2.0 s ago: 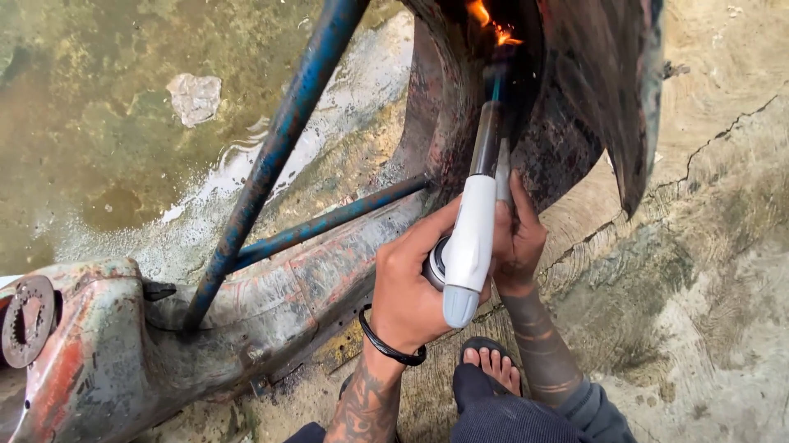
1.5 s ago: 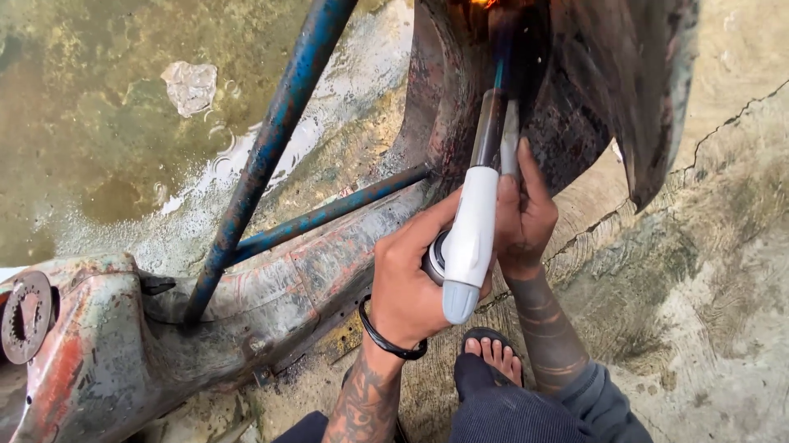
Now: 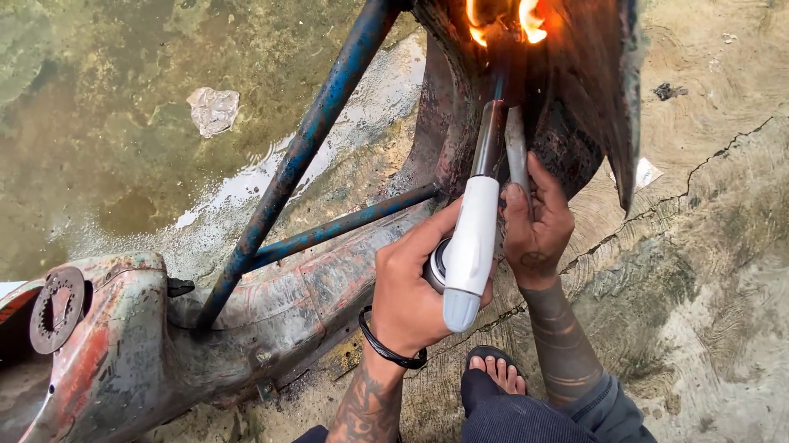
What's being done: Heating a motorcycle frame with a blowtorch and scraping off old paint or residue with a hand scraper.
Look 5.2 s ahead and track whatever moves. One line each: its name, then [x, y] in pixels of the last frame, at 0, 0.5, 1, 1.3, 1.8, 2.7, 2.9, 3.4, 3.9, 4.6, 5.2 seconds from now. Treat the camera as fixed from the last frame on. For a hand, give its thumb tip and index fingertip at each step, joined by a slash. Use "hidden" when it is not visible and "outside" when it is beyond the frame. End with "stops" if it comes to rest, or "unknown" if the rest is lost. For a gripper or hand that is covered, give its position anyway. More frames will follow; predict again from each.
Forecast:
white gas blowtorch with canister: [473, 231] [467, 222] [467, 227] [468, 223] [467, 223] [448, 227] [447, 228] [449, 232] [436, 235] [443, 237] [436, 228]
hand scraper with grey metal handle: [514, 128] [515, 123] [510, 127] [508, 128] [507, 130] [507, 135] [498, 141] [487, 125] [491, 118] [483, 125] [490, 126]
left hand: [488, 270]/[467, 198] [483, 264]/[460, 189] [484, 267]/[459, 193] [482, 262]/[462, 191] [482, 262]/[461, 191] [471, 268]/[440, 197] [468, 267]/[440, 201] [471, 270]/[441, 202] [460, 271]/[430, 204] [466, 273]/[435, 205] [459, 265]/[428, 196]
right hand: [516, 189]/[532, 159] [521, 184]/[537, 150] [512, 186]/[526, 152] [507, 188]/[524, 156] [505, 189]/[521, 157] [506, 196]/[522, 162] [501, 197]/[517, 164] [489, 184]/[499, 152] [494, 182]/[505, 145] [484, 187]/[497, 153] [491, 188]/[500, 153]

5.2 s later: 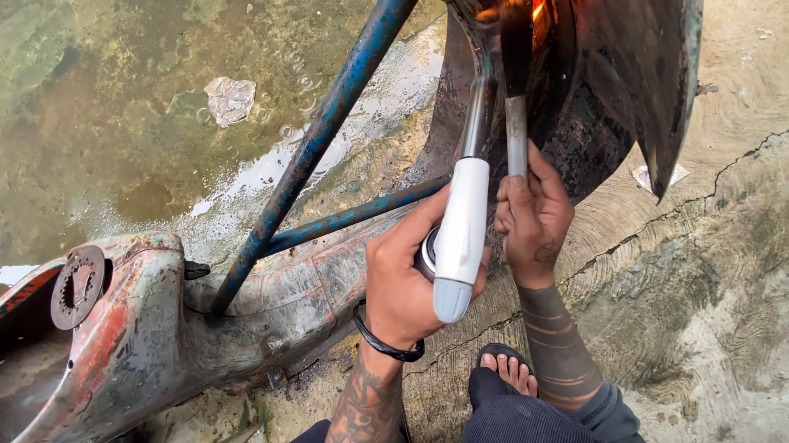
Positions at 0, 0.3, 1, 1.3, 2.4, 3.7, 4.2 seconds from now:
white gas blowtorch with canister: [462, 215] [472, 190] [451, 199] [450, 202] [438, 201] [432, 198] [429, 199]
hand scraper with grey metal handle: [517, 116] [520, 113] [519, 114] [514, 138] [521, 97] [506, 128] [517, 114]
left hand: [485, 253]/[455, 183] [488, 240]/[463, 160] [470, 239]/[442, 165] [470, 241]/[442, 168] [458, 244]/[431, 172] [451, 243]/[430, 170] [452, 245]/[426, 168]
right hand: [516, 179]/[526, 144] [519, 178]/[538, 146] [514, 180]/[531, 147] [515, 194]/[532, 163] [521, 162]/[541, 126] [509, 181]/[527, 150] [524, 173]/[540, 137]

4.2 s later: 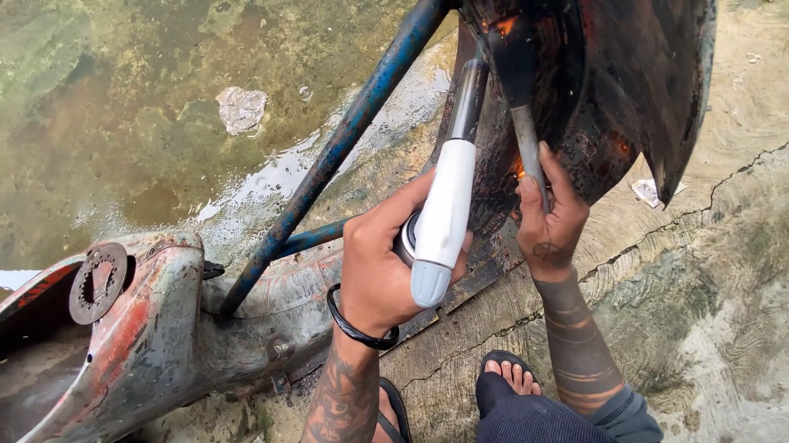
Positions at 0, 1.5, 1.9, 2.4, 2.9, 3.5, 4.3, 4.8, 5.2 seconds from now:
white gas blowtorch with canister: [446, 197] [445, 188] [447, 187] [454, 185] [439, 194] [455, 204] [463, 211] [454, 211] [458, 215]
hand scraper with grey metal handle: [524, 124] [533, 126] [533, 112] [530, 102] [523, 67] [530, 155] [530, 134] [531, 132] [524, 138]
left hand: [467, 241]/[443, 168] [469, 233]/[443, 161] [470, 232]/[449, 160] [473, 229]/[450, 158] [460, 234]/[439, 166] [476, 243]/[460, 186] [480, 242]/[470, 189] stops
right hand: [530, 179]/[545, 145] [530, 191]/[552, 164] [526, 175]/[549, 149] [527, 166]/[548, 140] [522, 146]/[548, 115] [523, 211]/[536, 189] [526, 187]/[536, 167] [531, 182]/[540, 160] [526, 188]/[535, 164]

